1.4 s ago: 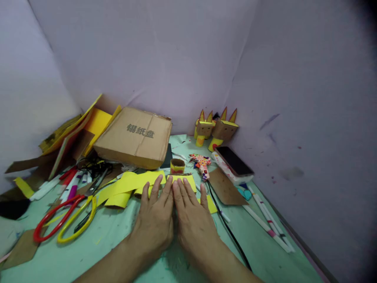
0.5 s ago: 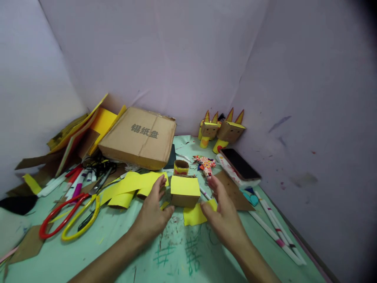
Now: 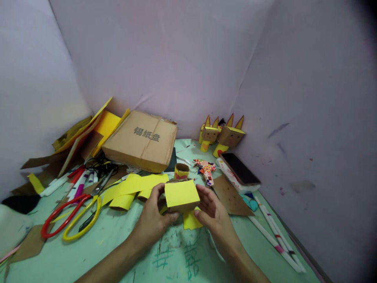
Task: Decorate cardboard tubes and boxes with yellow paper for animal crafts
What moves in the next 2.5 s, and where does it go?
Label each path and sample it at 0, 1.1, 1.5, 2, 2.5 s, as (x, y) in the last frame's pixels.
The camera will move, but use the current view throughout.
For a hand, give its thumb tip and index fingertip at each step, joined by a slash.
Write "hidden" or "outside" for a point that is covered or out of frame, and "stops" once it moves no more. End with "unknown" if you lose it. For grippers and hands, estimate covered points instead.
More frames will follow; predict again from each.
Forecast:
small cardboard box with yellow top: (181, 197) (182, 211) stops
left hand: (179, 211)/(170, 185) (179, 225)/(177, 196) stops
right hand: (193, 211)/(195, 187) (196, 204)/(196, 200) (199, 194)/(198, 205) (198, 194)/(197, 201) (197, 193)/(200, 191)

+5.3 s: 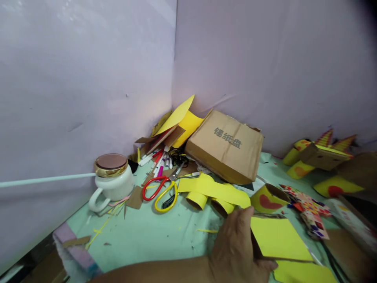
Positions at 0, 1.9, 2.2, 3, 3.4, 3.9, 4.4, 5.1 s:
small cardboard box with yellow top: (278, 240) (256, 219) (256, 219) (256, 219) (258, 223) (302, 257) (290, 255) outside
rectangular piece of yellow paper: (303, 274) outside outside (268, 265) (230, 198) (255, 226) (242, 208) (302, 271)
left hand: (277, 271)/(252, 207) (212, 207)/(222, 205) (274, 281)/outside (271, 253)/(255, 253) (241, 203)/(239, 199) (256, 228)/(247, 232) (243, 217)/(235, 215) (289, 246)/(268, 250)

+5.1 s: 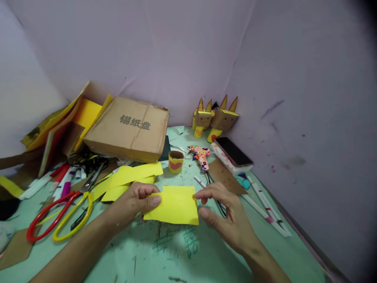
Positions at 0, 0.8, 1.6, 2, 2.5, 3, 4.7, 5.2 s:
rectangular piece of yellow paper: (172, 208) (174, 230) (179, 199) (177, 196) (178, 196) (177, 196) (175, 183) (172, 186)
left hand: (163, 198)/(157, 208) (168, 225)/(160, 230) (150, 204)/(162, 206) (146, 188)/(153, 187) (160, 195)/(155, 186) (159, 196)/(153, 187) (71, 210)/(70, 202) unknown
right hand: (198, 208)/(194, 199) (195, 228)/(201, 219) (205, 197)/(205, 192) (198, 201)/(204, 199) (198, 202)/(203, 201) (198, 202)/(203, 195) (172, 184)/(173, 192) (170, 189)/(171, 193)

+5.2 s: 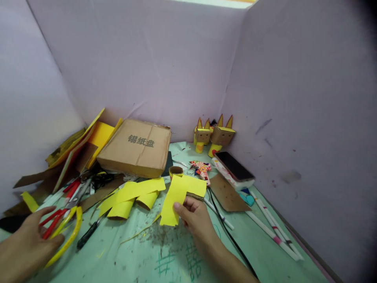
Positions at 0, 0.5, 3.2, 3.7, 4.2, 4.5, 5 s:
rectangular piece of yellow paper: (174, 200) (169, 206) (98, 190) (128, 207) (162, 225) (172, 212) (172, 216)
scissors with red and yellow handles: (86, 214) (84, 215) hidden hidden (100, 231) (137, 214) (139, 222)
right hand: (172, 203)/(173, 208) (172, 204)/(176, 219) (100, 192)/(93, 200) unknown

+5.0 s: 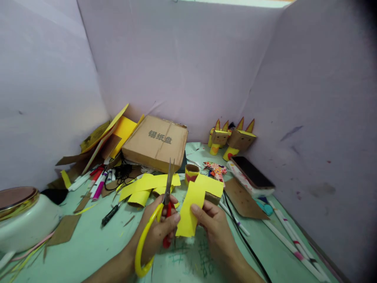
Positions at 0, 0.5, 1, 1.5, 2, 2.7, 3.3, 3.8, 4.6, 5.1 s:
rectangular piece of yellow paper: (191, 209) (211, 194) (208, 198) (208, 201) (211, 199) (202, 204) (179, 235) (189, 212) (196, 202) (204, 194)
scissors with red and yellow handles: (164, 208) (173, 220) (176, 219) (177, 218) (177, 218) (154, 212) (153, 204) (150, 201) (155, 225) (155, 225)
left hand: (182, 211)/(176, 204) (173, 235)/(183, 208) (168, 233)/(178, 204) (169, 231)/(179, 204) (167, 228)/(179, 207) (162, 211)/(158, 218) (169, 213)/(161, 201) (163, 203)/(159, 207) (189, 208)/(183, 212) (196, 186)/(188, 189)
right hand: (192, 205)/(186, 202) (210, 194)/(208, 201) (205, 200)/(207, 217) (206, 201)/(204, 210) (207, 199)/(204, 208) (205, 196)/(200, 198) (177, 231)/(183, 237) (195, 206)/(198, 208) (193, 212)/(188, 203) (219, 193)/(222, 201)

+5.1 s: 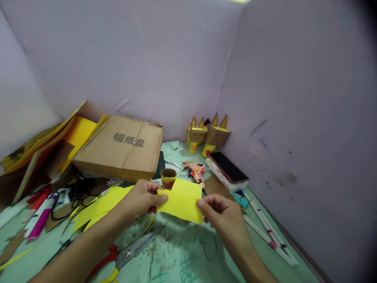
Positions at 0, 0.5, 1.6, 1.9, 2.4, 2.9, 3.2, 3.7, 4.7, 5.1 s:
rectangular piece of yellow paper: (180, 206) (181, 203) (180, 200) (181, 200) (181, 201) (180, 204) (177, 214) (178, 215) (180, 209) (179, 208)
left hand: (170, 198)/(162, 202) (170, 194)/(160, 201) (171, 190)/(159, 196) (172, 190)/(159, 196) (172, 191)/(161, 197) (171, 192)/(159, 199) (172, 202)/(156, 205) (175, 205)/(165, 206) (174, 196)/(166, 203) (174, 196)/(166, 203)
right hand: (197, 201)/(200, 209) (195, 195)/(202, 206) (208, 185)/(207, 205) (196, 194)/(203, 207) (196, 196)/(203, 207) (196, 200)/(203, 213) (192, 217)/(202, 232) (192, 220)/(202, 229) (196, 209)/(203, 221) (196, 202)/(203, 216)

